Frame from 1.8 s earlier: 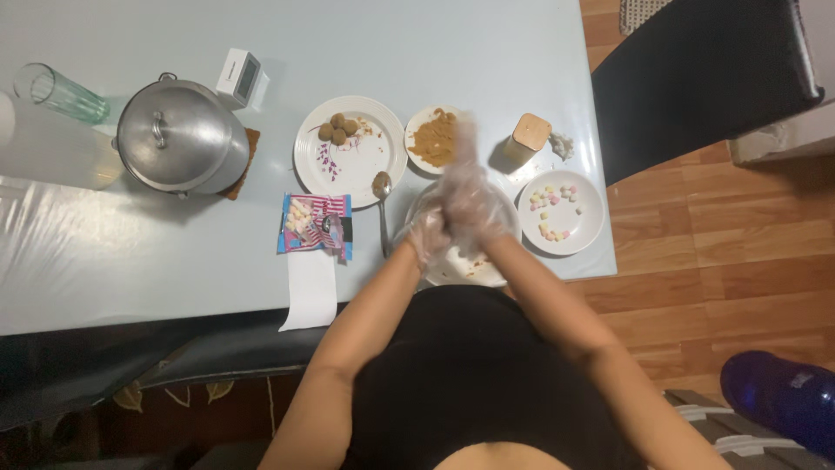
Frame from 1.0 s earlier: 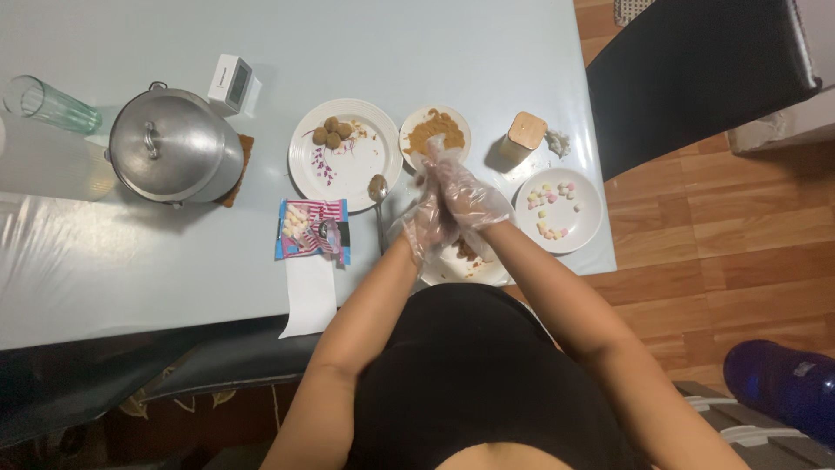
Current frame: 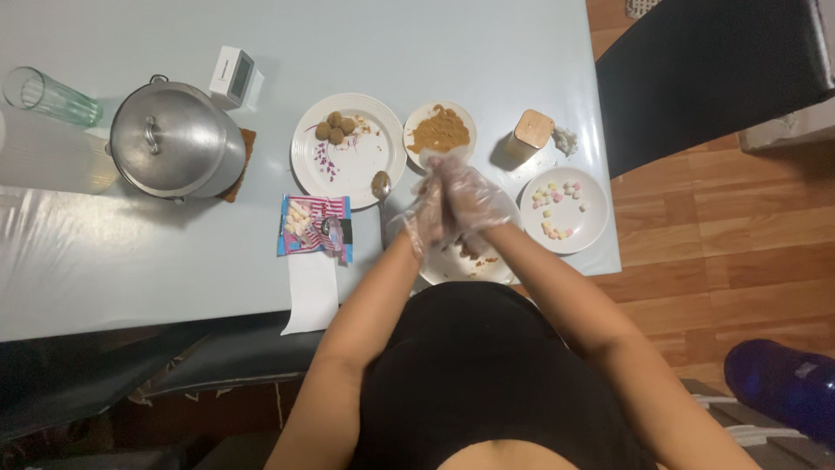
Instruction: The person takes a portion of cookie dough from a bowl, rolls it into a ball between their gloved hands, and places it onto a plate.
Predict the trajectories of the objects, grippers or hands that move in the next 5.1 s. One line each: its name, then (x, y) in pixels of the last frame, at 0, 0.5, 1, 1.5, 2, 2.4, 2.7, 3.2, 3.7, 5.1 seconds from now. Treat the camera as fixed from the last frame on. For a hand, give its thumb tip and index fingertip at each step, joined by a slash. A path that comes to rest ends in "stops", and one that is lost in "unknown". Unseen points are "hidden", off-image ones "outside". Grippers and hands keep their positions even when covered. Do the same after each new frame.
left hand: (432, 158)/(479, 184) (436, 168)/(471, 177) (444, 166)/(469, 164) (407, 161)/(462, 161) (418, 176)/(458, 176) (426, 171)/(465, 174) (418, 168)/(455, 168) (424, 168)/(461, 168) (438, 161)/(474, 171) (443, 166)/(473, 165)
right hand: (448, 164)/(427, 172) (436, 171)/(436, 168) (454, 150)/(457, 148) (451, 145)/(446, 145) (421, 188)/(423, 178) (429, 179)/(431, 169) (438, 168)/(443, 164) (429, 185)/(428, 170) (437, 162)/(449, 159) (462, 186)/(461, 185)

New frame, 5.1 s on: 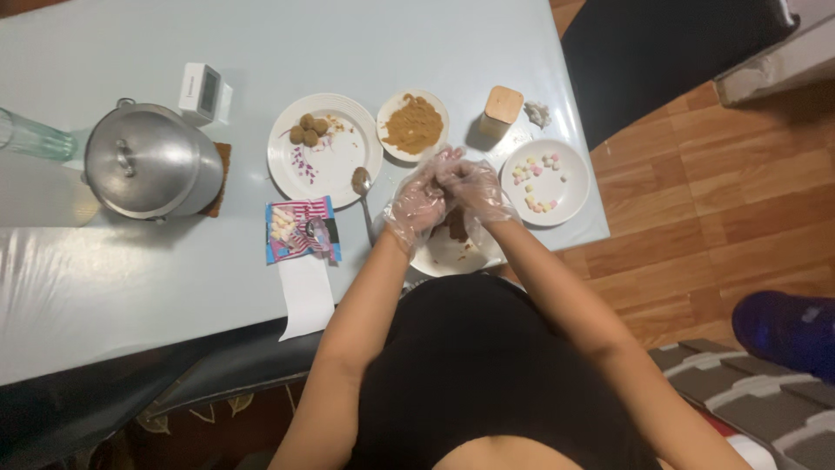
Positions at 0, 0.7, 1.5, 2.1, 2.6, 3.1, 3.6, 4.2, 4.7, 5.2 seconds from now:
small pale pink marshmallow: hidden hidden hidden hidden hidden (437, 184) hidden hidden (420, 184) (420, 187)
left hand: (418, 157)/(450, 152) (418, 160)/(444, 148) (399, 156)/(439, 154) (409, 155)/(446, 153) (400, 151)/(444, 151) (404, 150)/(448, 153) (411, 158)/(445, 155) (433, 172)/(444, 151) (408, 160)/(438, 155) (421, 158)/(427, 155)
right hand: (441, 176)/(439, 174) (562, 170)/(558, 170) (530, 187)/(525, 178) (541, 174)/(539, 175) (540, 175)/(538, 169) (435, 182)/(433, 175) (431, 191)/(429, 185) (436, 190)/(434, 185) (423, 179)/(423, 177) (427, 185)/(427, 178)

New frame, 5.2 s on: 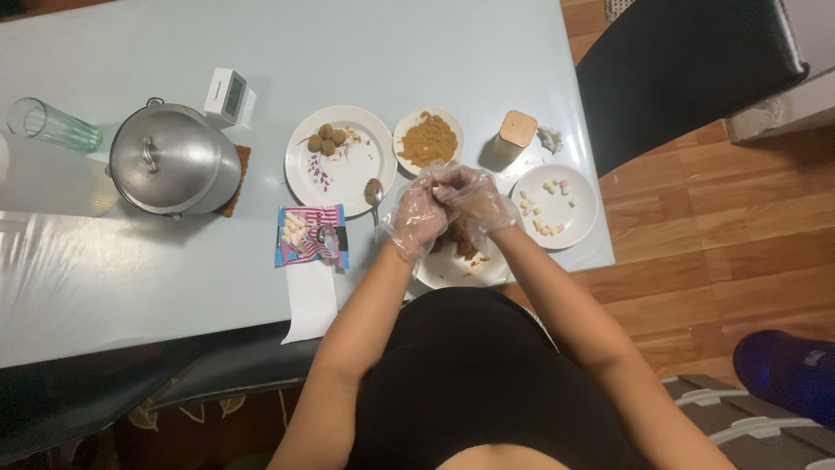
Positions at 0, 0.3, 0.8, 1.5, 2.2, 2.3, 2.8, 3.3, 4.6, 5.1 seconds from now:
left hand: (437, 166)/(443, 162) (429, 173)/(448, 165) (430, 172)/(444, 167) (466, 184)/(469, 185) (463, 198)/(463, 181) (462, 189)/(459, 182) (455, 192)/(460, 185) (468, 195)/(470, 183) (476, 203)/(472, 200) (476, 189)/(475, 193)
right hand: (440, 192)/(441, 186) (439, 194)/(437, 188) (446, 187)/(439, 188) (470, 155)/(461, 152) (459, 160)/(476, 137) (477, 153)/(472, 142) (440, 167)/(469, 124) (450, 166)/(446, 155) (479, 152)/(461, 148) (475, 153)/(458, 155)

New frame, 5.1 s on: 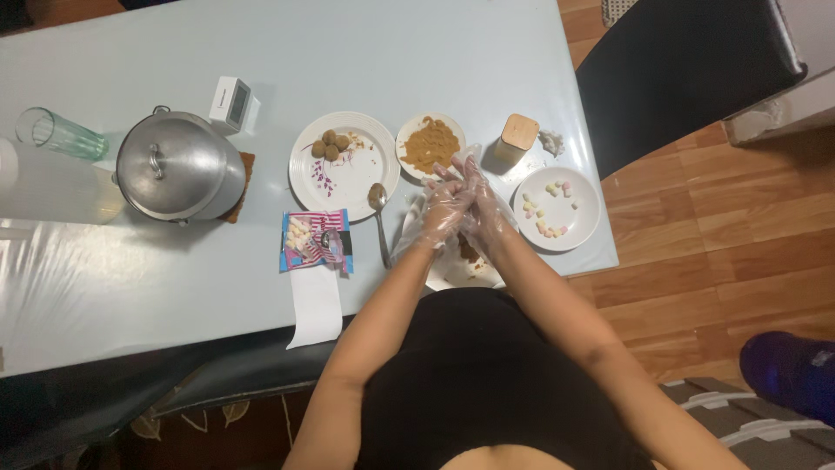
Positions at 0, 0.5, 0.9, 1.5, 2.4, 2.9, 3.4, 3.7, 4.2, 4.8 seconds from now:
brown cookie dough ball: hidden hidden hidden hidden (419, 205) (433, 201) (447, 202) (453, 201) (449, 200) (441, 193)
left hand: (474, 194)/(473, 197) (472, 202)/(471, 201) (475, 205)/(473, 206) (487, 226)/(477, 194) (389, 180)/(425, 166) (416, 179)/(444, 168) (436, 188)/(449, 187) (444, 189)/(457, 193) (442, 188)/(453, 188) (432, 177)/(442, 172)
right hand: (471, 158)/(455, 159) (466, 162)/(453, 163) (486, 158)/(462, 154) (483, 148)/(489, 130) (447, 208)/(442, 205) (434, 202)/(430, 185) (453, 197)/(455, 189) (457, 199)/(458, 190) (458, 203)/(454, 192) (452, 180)/(446, 178)

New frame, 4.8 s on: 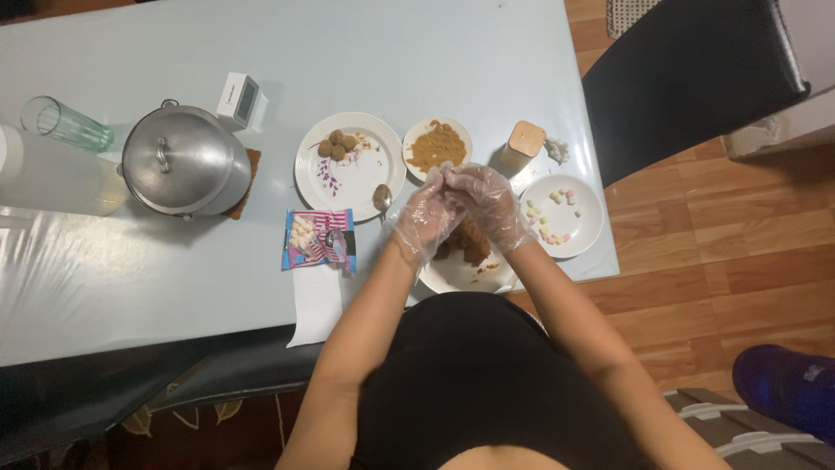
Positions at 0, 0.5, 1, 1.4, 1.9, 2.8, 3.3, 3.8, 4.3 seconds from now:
brown cookie dough ball: (446, 189) (456, 190) (457, 180) (461, 181) (455, 186) (445, 187) (447, 184) (449, 196) (461, 187)

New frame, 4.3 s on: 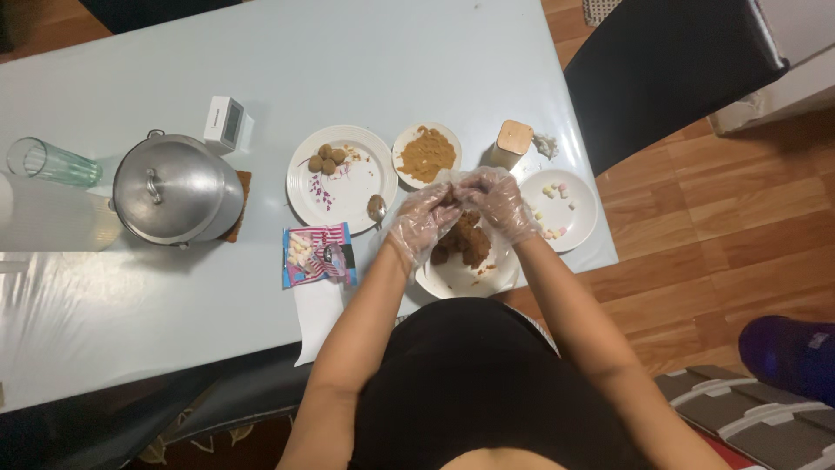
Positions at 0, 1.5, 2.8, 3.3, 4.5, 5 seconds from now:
brown cookie dough ball: (457, 197) (445, 200) (439, 200) (447, 203) stops
right hand: (458, 191)/(459, 187) (448, 196)/(448, 185) (442, 193)/(441, 190) (449, 195)/(448, 193) stops

